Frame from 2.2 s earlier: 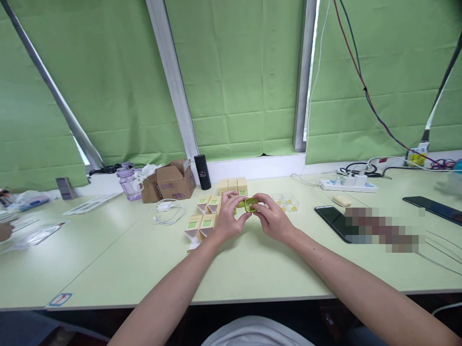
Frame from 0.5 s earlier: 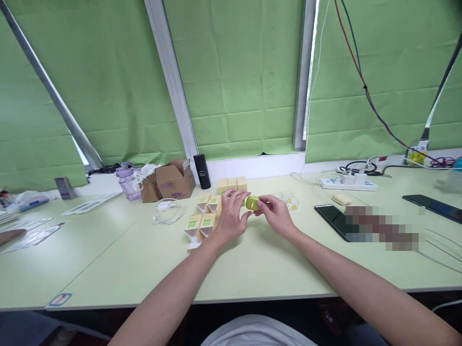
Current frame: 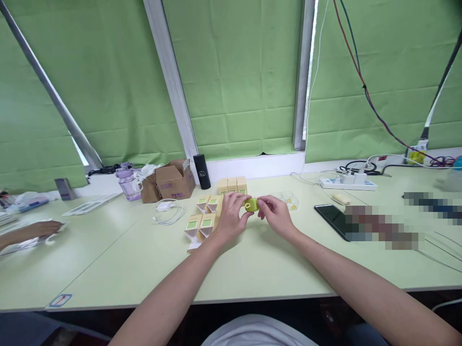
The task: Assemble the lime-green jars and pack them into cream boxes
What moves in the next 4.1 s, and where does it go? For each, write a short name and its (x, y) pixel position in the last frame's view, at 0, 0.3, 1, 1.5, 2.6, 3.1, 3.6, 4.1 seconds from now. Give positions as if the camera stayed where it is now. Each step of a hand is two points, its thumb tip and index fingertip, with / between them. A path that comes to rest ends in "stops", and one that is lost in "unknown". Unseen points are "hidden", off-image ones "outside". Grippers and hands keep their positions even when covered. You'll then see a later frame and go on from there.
lime-green jar lid: (251, 205) (247, 202) (240, 199) stops
left hand: (251, 211)/(252, 199) (249, 209)/(247, 197) (243, 205)/(238, 193) stops
right hand: (258, 200)/(255, 204) (266, 194)/(263, 196) (271, 204)/(266, 197) (272, 206)/(266, 201) (266, 201)/(264, 196) (261, 197)/(258, 196) (259, 202)/(260, 196) (256, 207)/(257, 198)

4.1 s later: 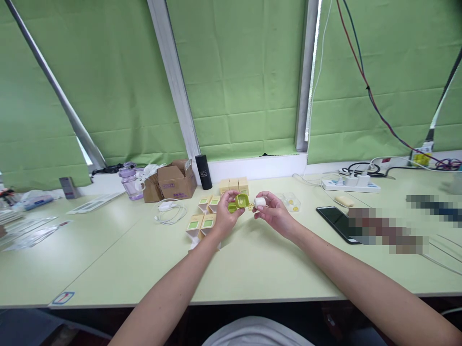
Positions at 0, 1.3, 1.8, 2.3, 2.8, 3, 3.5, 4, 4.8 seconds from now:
white inner cup: (260, 203) (254, 203) (255, 205) (257, 205) (257, 201) (257, 201) (251, 199) (251, 202) (252, 206)
left hand: (245, 208)/(238, 195) (247, 211)/(246, 197) (250, 213)/(249, 199) (253, 214)/(250, 199) (253, 208)/(250, 194) (252, 207)/(248, 193) (249, 204)/(247, 192) (250, 202)/(249, 193) (252, 204)/(254, 197)
right hand: (257, 208)/(259, 199) (253, 206)/(253, 201) (252, 206)/(253, 203) (254, 203)/(252, 197) (255, 201)/(254, 197) (255, 200)/(256, 198) (252, 206)/(254, 200) (252, 210)/(253, 196) (255, 210)/(247, 203)

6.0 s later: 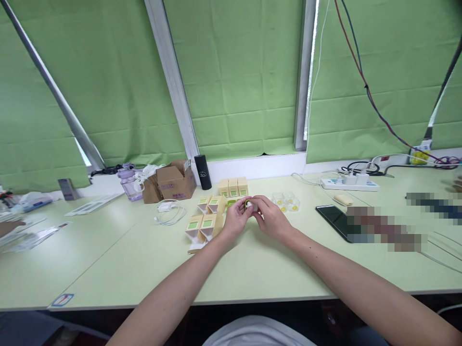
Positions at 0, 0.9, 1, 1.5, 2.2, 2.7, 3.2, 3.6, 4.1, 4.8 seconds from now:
lime-green jar lid: (248, 203) (248, 201) (248, 201) (251, 205) (251, 204) (250, 200) (251, 200) (253, 201) (251, 205) (239, 198)
white inner cup: (252, 206) (251, 202) (251, 201) (254, 199) hidden hidden hidden hidden (256, 205) (245, 197)
left hand: (254, 206)/(253, 197) (254, 208)/(250, 194) (252, 206)/(249, 194) (247, 204)/(244, 195) (248, 211)/(252, 198) (250, 206)/(248, 194) (251, 204)/(251, 198) (251, 207)/(249, 196) (252, 214)/(253, 196) (247, 203)/(241, 191)
right hand: (257, 211)/(247, 203) (257, 209)/(253, 198) (257, 209)/(254, 197) (256, 202)/(259, 196) (256, 198)/(258, 198) (256, 206)/(253, 195) (253, 207)/(253, 199) (256, 203)/(255, 198) (252, 206)/(252, 202) (289, 203)/(283, 199)

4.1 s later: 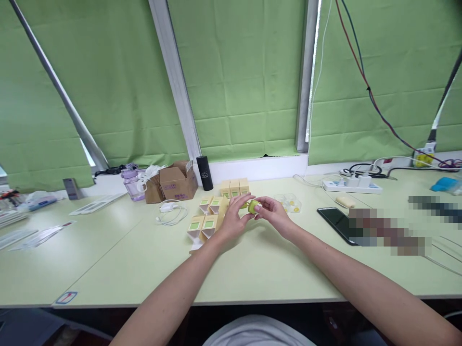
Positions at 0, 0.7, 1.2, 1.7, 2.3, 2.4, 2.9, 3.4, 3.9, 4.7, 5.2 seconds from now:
lime-green jar lid: (253, 207) (240, 199) (237, 197) (236, 197) (237, 195) (237, 196) (236, 196) (236, 196) (237, 197) (242, 200) (244, 200)
white inner cup: (258, 207) (247, 198) (244, 196) (242, 195) (240, 193) (240, 193) (239, 192) (239, 193) (240, 195) (248, 200) (250, 201)
clear jar base with yellow label: hidden (287, 205) (263, 218) (257, 221) (259, 203) (261, 203) (256, 206) stops
left hand: (253, 215)/(255, 198) (249, 204)/(243, 192) (246, 203)/(239, 192) (245, 201)/(237, 191) (242, 199)/(234, 190) (242, 199)/(234, 190) (241, 199)/(234, 190) (241, 200)/(234, 189) (242, 202)/(236, 190) (246, 208)/(245, 194) (247, 209)/(247, 193)
right hand: (254, 207)/(253, 203) (290, 204)/(284, 200) (272, 218)/(268, 219) (261, 229)/(255, 214) (265, 196)/(257, 199) (267, 195)/(258, 200) (259, 206)/(256, 195) (257, 216)/(255, 196) (256, 213)/(259, 197) (257, 203)/(259, 197) (259, 203)/(259, 197)

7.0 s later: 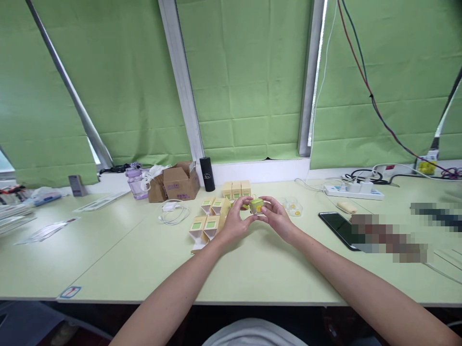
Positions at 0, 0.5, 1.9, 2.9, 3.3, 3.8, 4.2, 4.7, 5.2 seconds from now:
lime-green jar lid: (256, 204) (257, 203) (256, 205) (252, 214) (253, 218) stops
clear jar base with yellow label: (257, 210) (258, 209) (258, 209) (253, 221) (253, 225) stops
open cream box: (212, 227) (212, 227) (212, 227) (212, 227) (212, 227) (212, 227) (212, 227) (212, 227) (221, 233)
left hand: (257, 216)/(253, 200) (254, 214)/(254, 199) (259, 213)/(250, 196) (254, 225)/(255, 208) (255, 228)/(256, 209) (255, 229)/(256, 211) (235, 205)/(238, 198) (220, 227)/(214, 227) (228, 226)/(218, 219)

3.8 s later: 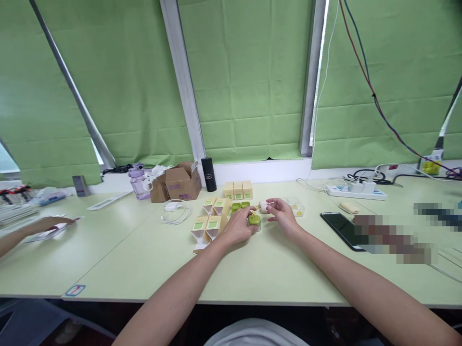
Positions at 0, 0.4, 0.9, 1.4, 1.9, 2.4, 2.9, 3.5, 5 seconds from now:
open cream box: (213, 227) (213, 227) (213, 227) (224, 232) (225, 232) (236, 203) (264, 191) (262, 195) (242, 195)
left hand: (257, 229)/(258, 211) (237, 205)/(240, 198) (222, 227)/(216, 227) (230, 226)/(220, 218) (228, 229)/(222, 216) (232, 210)/(232, 203) (255, 203)/(257, 199) (251, 205)/(249, 187) (249, 205)/(240, 191)
right hand: (266, 207)/(267, 202) (267, 206)/(268, 201) (267, 206)/(267, 201) (267, 205)/(266, 201) (267, 206)/(266, 201) (266, 204)/(265, 200) (260, 202)/(256, 197) (260, 205)/(263, 197) (266, 211)/(263, 197)

